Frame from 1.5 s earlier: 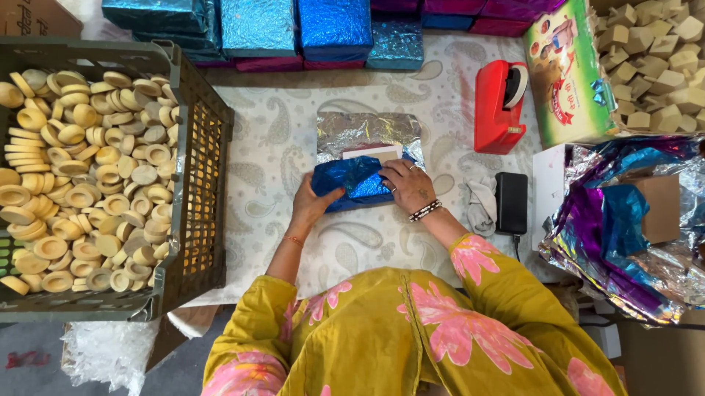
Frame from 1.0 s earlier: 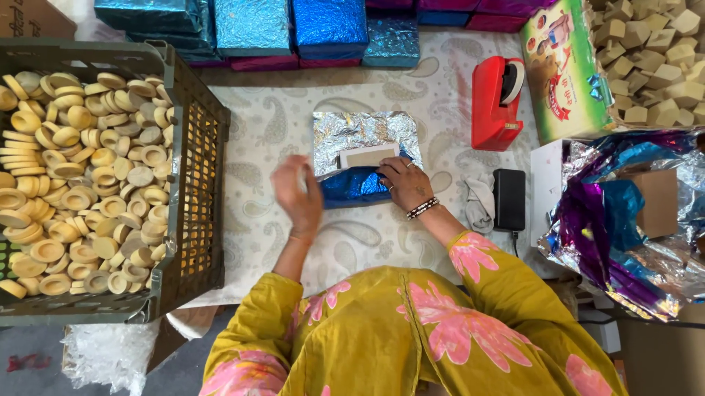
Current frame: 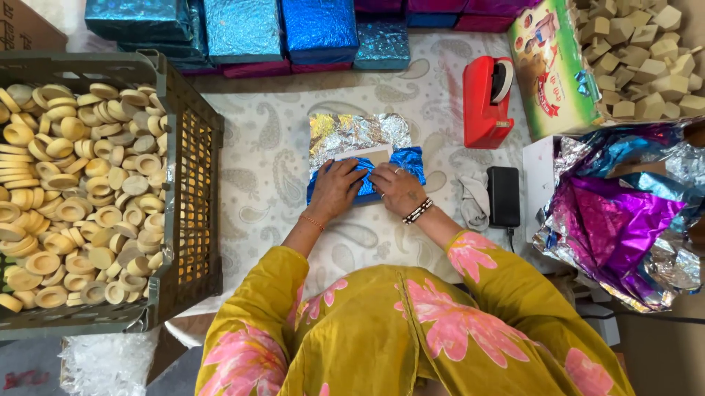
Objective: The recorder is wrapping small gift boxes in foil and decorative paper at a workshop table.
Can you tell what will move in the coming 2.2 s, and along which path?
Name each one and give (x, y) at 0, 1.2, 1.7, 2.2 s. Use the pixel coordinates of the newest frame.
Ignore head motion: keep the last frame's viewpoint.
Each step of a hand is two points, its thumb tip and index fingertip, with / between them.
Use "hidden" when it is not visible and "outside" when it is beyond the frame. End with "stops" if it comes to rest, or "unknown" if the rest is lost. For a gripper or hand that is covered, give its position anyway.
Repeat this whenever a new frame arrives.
left hand: (361, 186)/(365, 172) (366, 147)/(367, 147) (363, 175)/(369, 165) (370, 197)/(369, 171)
right hand: (376, 187)/(372, 177) (373, 190)/(368, 179) (377, 192)/(370, 182) (389, 180)/(381, 168)

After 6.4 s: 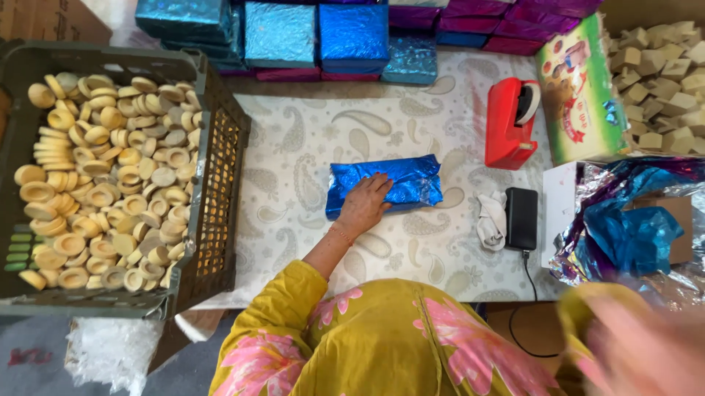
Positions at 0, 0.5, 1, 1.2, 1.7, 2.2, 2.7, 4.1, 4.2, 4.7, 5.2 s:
left hand: (389, 208)/(391, 183) (389, 207)/(389, 185) (377, 212)/(381, 196) (388, 208)/(387, 182) stops
right hand: (567, 271)/(545, 237) (394, 212)/(393, 182) (394, 209)/(394, 180) (396, 208)/(395, 180) (404, 202)/(404, 181) (420, 211)/(408, 186) (541, 138)/(544, 134) (522, 152)/(527, 150) (522, 151)/(527, 150) (537, 157)/(532, 159) (524, 151)/(523, 154)

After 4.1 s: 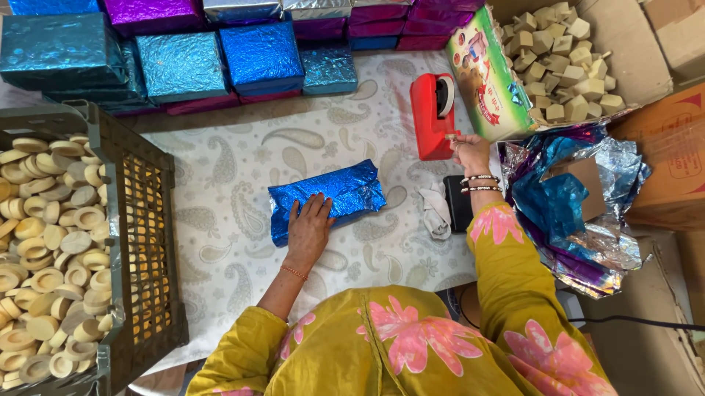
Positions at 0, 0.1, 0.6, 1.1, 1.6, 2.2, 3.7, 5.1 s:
left hand: (333, 220)/(329, 200) (333, 220)/(329, 200) (333, 220)/(329, 200) (333, 220)/(330, 200) (331, 222)/(329, 200) (332, 220)/(329, 201) (332, 220)/(329, 199) (315, 225)/(308, 207)
right hand: (452, 141)/(456, 139) (451, 140)/(456, 139) (465, 143)/(461, 147) (453, 140)/(453, 143) (451, 144)/(451, 146) (451, 150)/(453, 153) (359, 199)/(370, 197) (384, 182)/(382, 170)

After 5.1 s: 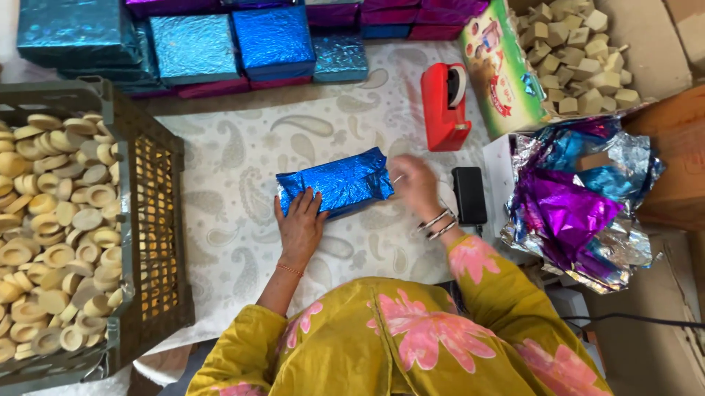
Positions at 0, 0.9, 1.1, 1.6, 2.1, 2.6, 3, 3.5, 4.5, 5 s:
left hand: (325, 213)/(319, 195) (326, 214)/(319, 196) (326, 215)/(319, 196) (325, 218)/(321, 197) (323, 217)/(319, 197) (323, 218)/(317, 198) (329, 215)/(321, 197) (328, 215)/(320, 198) (329, 215)/(321, 198) (319, 180)/(310, 173)
right hand: (397, 173)/(394, 160) (465, 117)/(465, 117) (467, 120)/(468, 120) (463, 136)/(467, 134) (460, 135)/(467, 135) (460, 149)/(469, 148) (349, 177)/(357, 170) (325, 191)/(334, 182) (360, 220)/(374, 215) (367, 201)/(366, 210)

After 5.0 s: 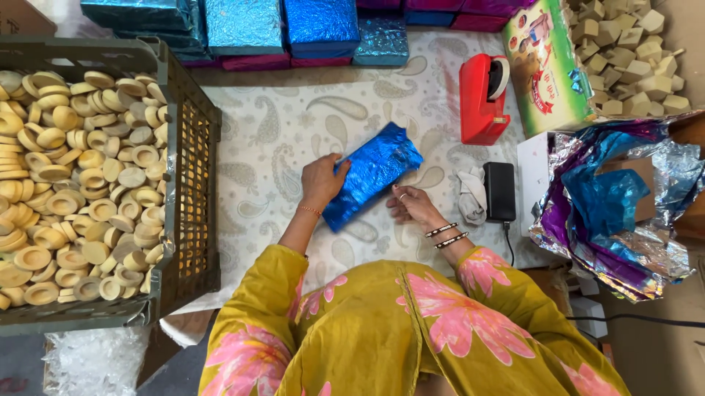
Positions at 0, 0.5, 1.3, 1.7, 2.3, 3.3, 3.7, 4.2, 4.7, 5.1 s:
small box in blue foil wrap: (369, 174) (372, 184) (389, 163) (379, 184) (389, 183) (386, 171) (381, 175) (393, 173) stops
left hand: (349, 162)/(340, 155) (357, 181)/(350, 174) (361, 165)/(360, 141) (352, 193)/(355, 169) (425, 210)/(404, 187) (375, 197)/(352, 153) (373, 194)/(353, 163) (396, 198)/(387, 166) (436, 183)/(425, 171) (378, 189)/(354, 156)
right hand: (394, 189)/(391, 198) (395, 182)/(391, 192) (402, 172)/(416, 135) (393, 198)/(401, 167) (394, 199)/(403, 171) (395, 189)/(405, 163) (394, 193)/(404, 160) (402, 191)/(415, 156) stops

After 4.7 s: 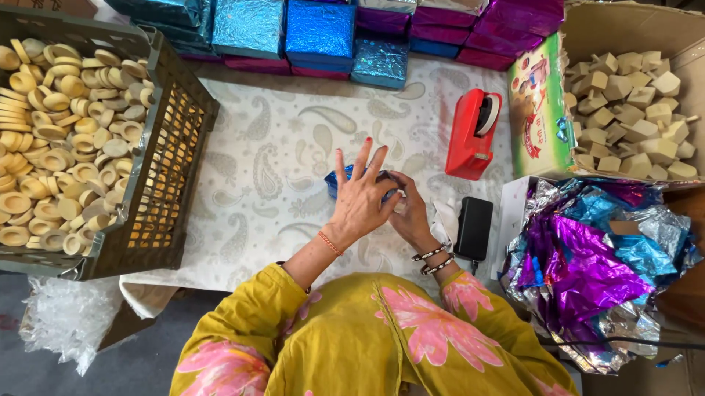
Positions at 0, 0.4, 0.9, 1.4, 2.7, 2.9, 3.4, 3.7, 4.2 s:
left hand: (399, 201)/(390, 188) (338, 197)/(318, 160) (349, 195)/(335, 159) (360, 184)/(352, 167) (356, 177)/(346, 161) stops
right hand: (382, 205)/(391, 172) (380, 203)/(396, 173) (379, 198)/(397, 170) (369, 183)/(377, 164) (380, 179)/(374, 171) (375, 176)/(373, 170) (384, 185)/(386, 172) (378, 183)/(383, 173) (380, 178)/(391, 169)

